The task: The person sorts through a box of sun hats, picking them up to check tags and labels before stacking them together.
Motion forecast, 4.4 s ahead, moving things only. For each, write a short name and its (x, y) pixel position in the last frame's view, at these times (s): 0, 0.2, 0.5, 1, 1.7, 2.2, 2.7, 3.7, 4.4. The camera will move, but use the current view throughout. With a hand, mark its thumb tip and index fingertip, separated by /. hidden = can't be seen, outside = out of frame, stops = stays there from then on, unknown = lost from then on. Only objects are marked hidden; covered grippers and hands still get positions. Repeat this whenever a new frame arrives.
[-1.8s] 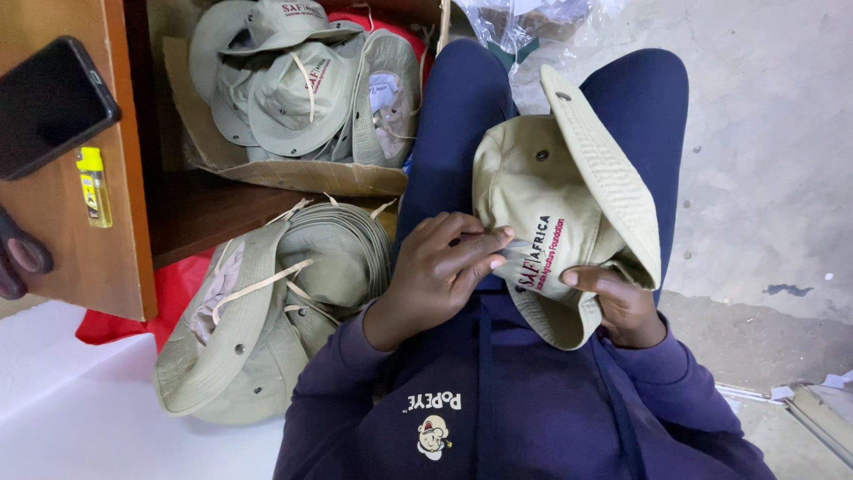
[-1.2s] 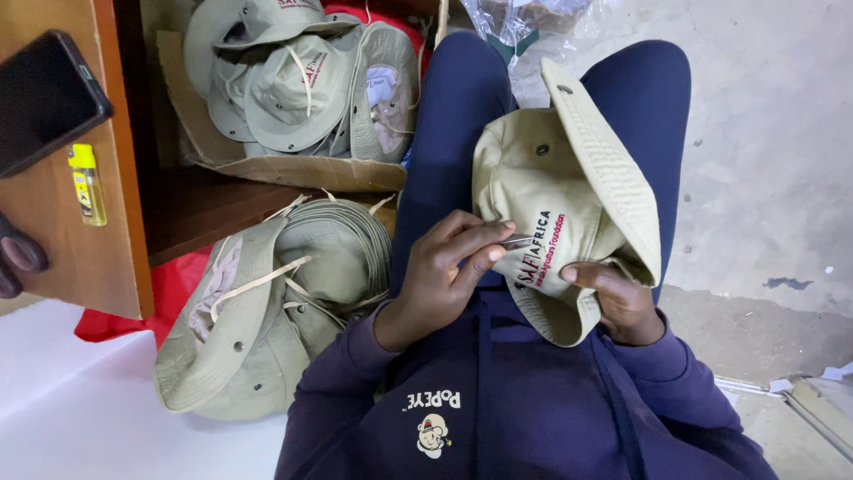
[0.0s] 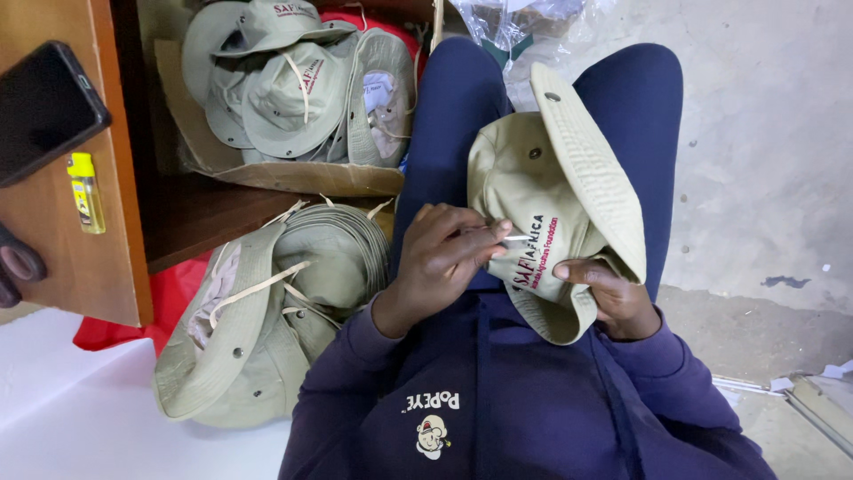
left hand: (503, 250)/(508, 229) (505, 246)/(510, 225) (505, 242)/(513, 229) (511, 252)/(514, 222) (519, 256)/(525, 230) (510, 255)/(515, 229) (508, 253)/(515, 227) (508, 245)/(516, 229) (506, 246)/(516, 229)
right hand: (553, 260)/(534, 263) (560, 261)/(535, 266) (565, 265)/(547, 267) (545, 279)/(549, 229) (546, 285)/(546, 252) (535, 285)/(534, 241) (544, 288)/(540, 250) (553, 253)/(530, 259) (558, 275)/(547, 269)

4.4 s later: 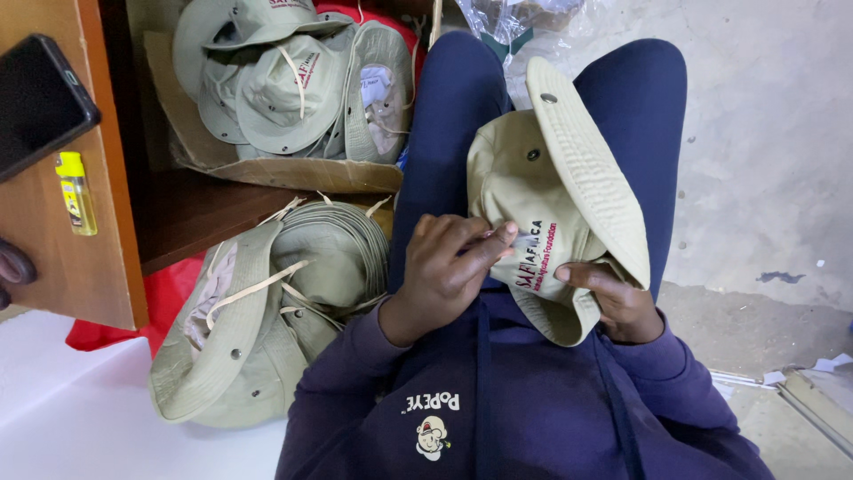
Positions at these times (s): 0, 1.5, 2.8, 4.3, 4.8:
right hand: (557, 274)/(546, 268) (584, 272)/(566, 276) (583, 277)/(572, 285) (583, 271)/(572, 274) (579, 279)/(568, 280)

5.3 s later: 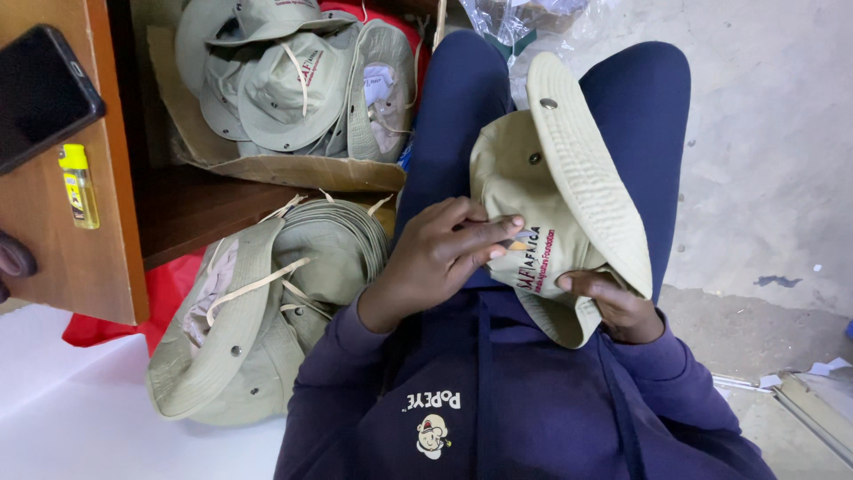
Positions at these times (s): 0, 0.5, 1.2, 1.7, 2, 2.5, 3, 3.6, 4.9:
khaki sun hat: (561, 207) (562, 206) (563, 207) (559, 204) (563, 204) (589, 173) (562, 178) (547, 153) (499, 155)
pink thread snips: (507, 237) (487, 228) (506, 235) (500, 234) (464, 222) (19, 248) (53, 265) stops
left hand: (506, 250)/(518, 228) (506, 250)/(521, 224) (505, 243)/(518, 226) (504, 242)/(518, 222) (463, 228)/(459, 194) (27, 228)/outside (505, 287)/(524, 264) (378, 172)/(384, 147) (493, 240)/(498, 238)
right hand: (585, 273)/(572, 276) (582, 277)/(569, 279) (572, 279)/(573, 234) (562, 284)/(556, 266) (575, 269)/(563, 252) (624, 264)/(602, 237) (572, 236)/(568, 223) (563, 248)/(566, 246) (502, 229)/(507, 175)

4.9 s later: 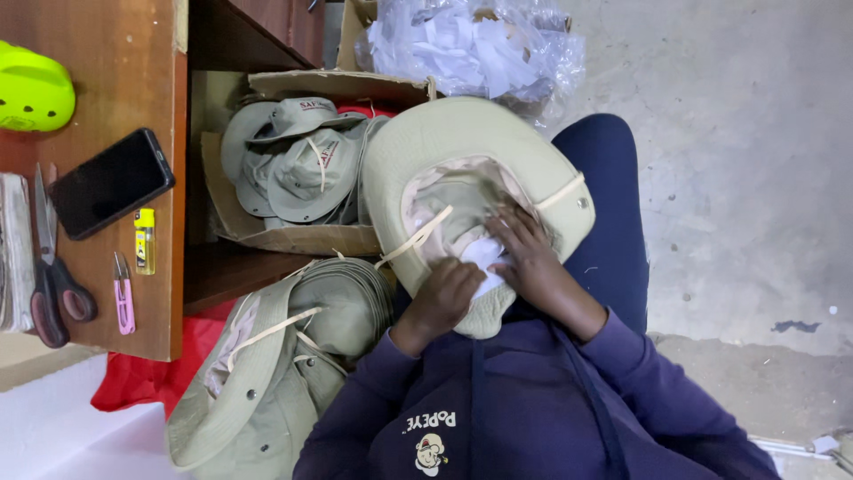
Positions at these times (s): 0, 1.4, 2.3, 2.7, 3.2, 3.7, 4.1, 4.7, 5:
khaki sun hat: (477, 207) (478, 183) (468, 194) (483, 192) (475, 198) (479, 202) (479, 204) (492, 190) (489, 188)
white backing paper scraps: (482, 263) (460, 239) (459, 256) (446, 256) (421, 306) (444, 292) (437, 305) (435, 318) (450, 300)
left hand: (479, 277)/(483, 275) (447, 334)/(450, 334) (447, 248)/(447, 247) (441, 305)/(438, 310) (417, 256)/(418, 240) (470, 237)/(462, 232) (476, 254)/(477, 250) (430, 276)/(435, 289) (455, 215)/(468, 195)
right hand: (489, 271)/(487, 223) (498, 226)/(501, 225) (452, 243)/(456, 230) (461, 228)/(460, 224) (456, 230)/(458, 234) (475, 233)/(476, 233) (477, 221)/(474, 223) (474, 219)/(471, 222) (467, 230)/(466, 227)

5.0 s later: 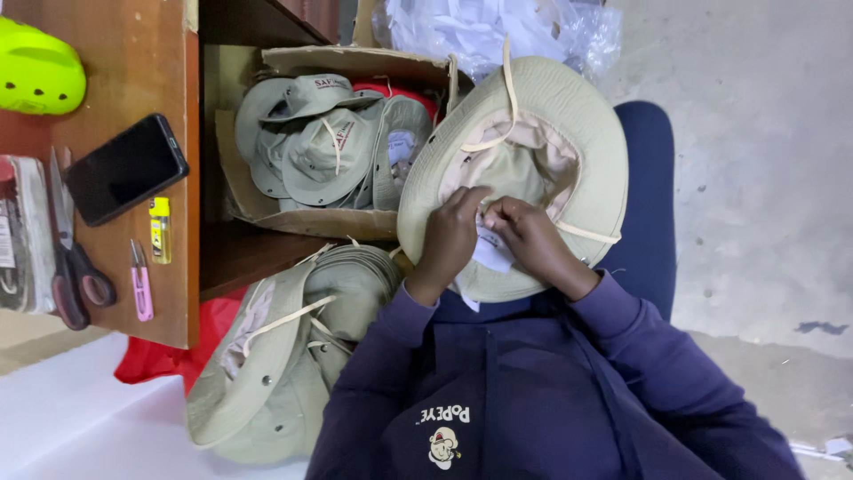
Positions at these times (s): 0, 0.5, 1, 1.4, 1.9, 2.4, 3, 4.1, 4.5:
khaki sun hat: (514, 177) (516, 175) (502, 154) (508, 165) (512, 173) (517, 201) (523, 216) stops
white backing paper scraps: (468, 293) (466, 272) (470, 244) (438, 193) (445, 298) (445, 306) (365, 256) (382, 235) (419, 255)
left hand: (477, 205)/(492, 185) (488, 187)/(486, 191) (474, 175)/(476, 172) (459, 189)/(459, 178) (473, 248)/(485, 241) (494, 268)/(489, 257) (355, 204)/(351, 205) (365, 184)/(370, 183) (435, 207)/(430, 190)
right hand: (489, 221)/(487, 217) (491, 251)/(487, 243) (485, 326)/(487, 329) (536, 205)/(524, 193) (499, 223)/(498, 227) (488, 244)/(504, 260) (499, 264)/(511, 280) (477, 279)/(498, 280) (477, 257)/(499, 264)

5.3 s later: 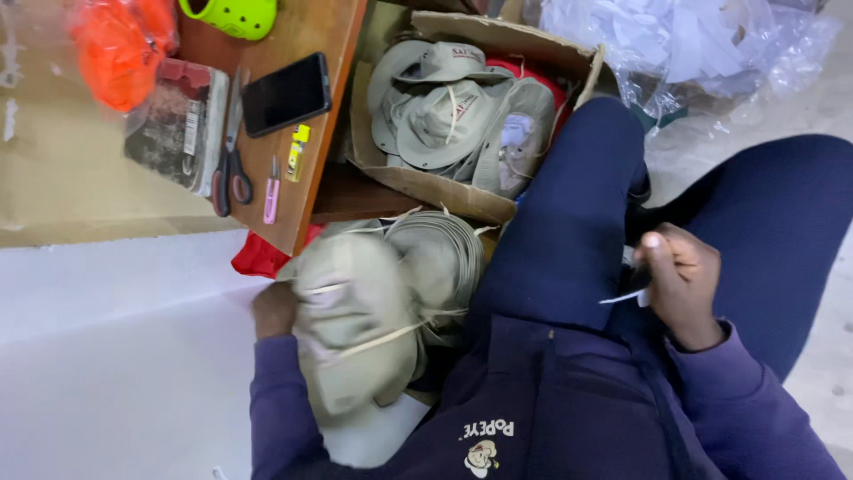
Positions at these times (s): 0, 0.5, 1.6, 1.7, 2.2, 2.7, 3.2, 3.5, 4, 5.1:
khaki sun hat: (353, 320) (318, 307) stops
white backing paper scraps: (632, 283) (621, 243) (748, 37) (738, 34) hidden hidden hidden hidden hidden hidden
khaki sun hat with red logo: (444, 124) (444, 124) (444, 124) (444, 124) (538, 82) (714, 265) (711, 264) (637, 213) (684, 266) (665, 242)
khaki sun hat: hidden hidden hidden hidden hidden hidden outside (823, 319) stops
left hand: (302, 295)/(296, 293) (502, 252)/(513, 254) (507, 133)/(495, 124) (496, 144)/(485, 135) (549, 156)/(553, 146) (641, 374)/(646, 365) (643, 243)/(653, 222) (552, 241)/(549, 200) (639, 336)/(636, 266) (372, 203)/(363, 193)
right hand: (652, 234)/(637, 265) (659, 199)/(624, 208) (780, 25)/(747, 53) (796, 0)/(749, 48) (786, 67)/(727, 78) outside/(836, 308) (834, 310)/(808, 314) outside (750, 297)/(692, 286) (722, 319)/(683, 289)

